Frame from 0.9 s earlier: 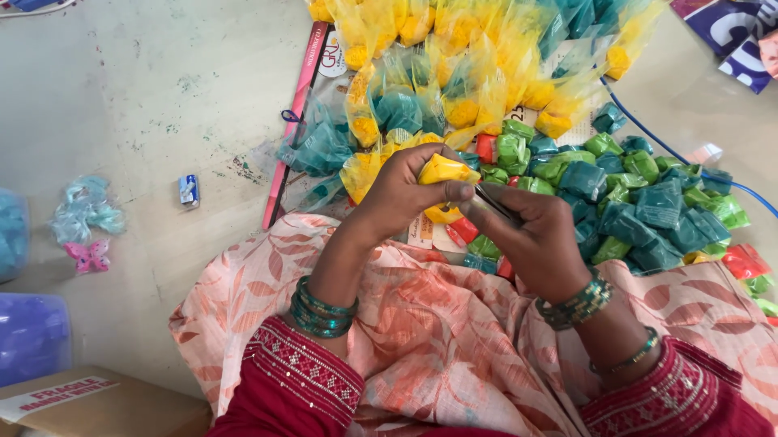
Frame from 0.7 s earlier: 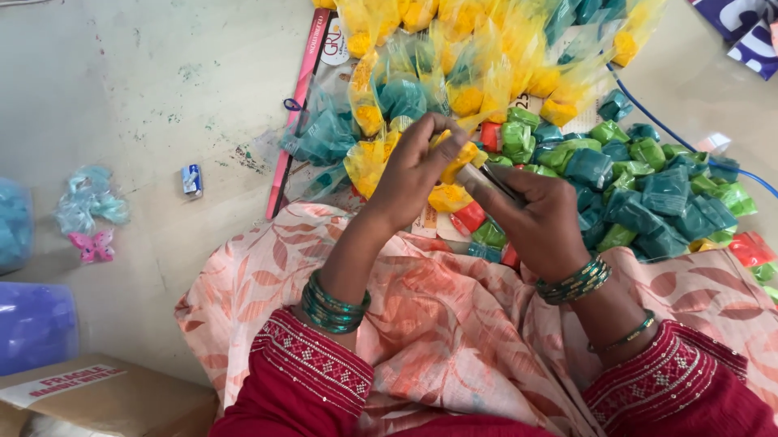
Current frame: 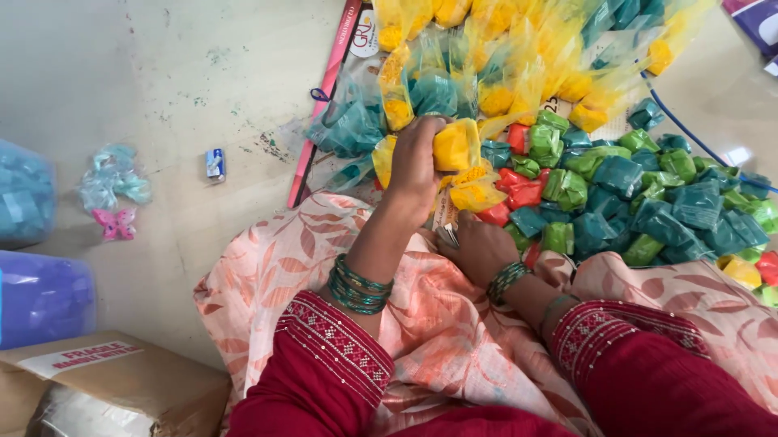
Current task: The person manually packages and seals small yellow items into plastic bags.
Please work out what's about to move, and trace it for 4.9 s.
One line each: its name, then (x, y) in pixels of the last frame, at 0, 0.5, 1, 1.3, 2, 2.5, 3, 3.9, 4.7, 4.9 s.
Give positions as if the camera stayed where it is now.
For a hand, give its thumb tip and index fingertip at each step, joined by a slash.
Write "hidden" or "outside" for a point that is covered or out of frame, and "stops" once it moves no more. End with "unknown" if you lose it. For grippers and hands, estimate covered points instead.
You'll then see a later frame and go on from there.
folded yellow packet: (456, 146) (452, 145) (683, 175) (723, 191) (667, 150) stops
small metal stapler: (447, 234) (464, 240) stops
open plastic bag with yellow contents: (477, 194) (477, 194) (477, 194) (477, 194) (487, 180) (531, 127) (524, 130) (547, 128) (542, 145) (544, 149)
left hand: (433, 120)/(447, 123) (432, 127)/(446, 127) (436, 110)/(445, 117) (382, 91)/(395, 91) (412, 103)/(422, 101) (492, 141)/(508, 117) (490, 144)/(500, 128) (513, 157)/(513, 140) (494, 160)/(500, 149) (498, 161)/(502, 157)
right hand: (432, 241)/(468, 227) (469, 198)/(485, 197) (691, 144)/(694, 137) (675, 148)/(676, 145) (520, 176)/(518, 175) (580, 122)/(571, 128) (529, 140)/(532, 125) (575, 102)/(576, 112) (600, 146)/(630, 109) (604, 138)/(629, 120)

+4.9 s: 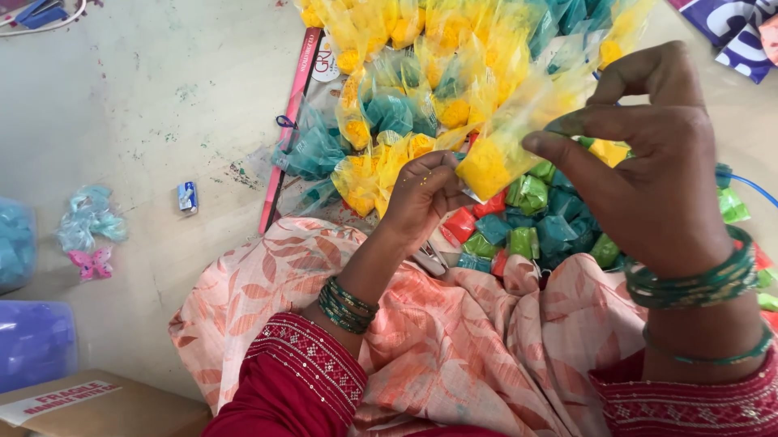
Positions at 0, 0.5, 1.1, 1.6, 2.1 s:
open plastic bag with yellow contents: (491, 160) (491, 166) (507, 159) (476, 145) (466, 133)
left hand: (454, 174)/(456, 169) (460, 172)/(465, 175) (476, 188)/(486, 189) (456, 176)/(470, 170) (454, 176)/(447, 185)
right hand: (535, 151)/(556, 132) (524, 162)/(539, 145) (528, 139)/(546, 127) (498, 151)/(513, 134) (452, 188)/(477, 135)

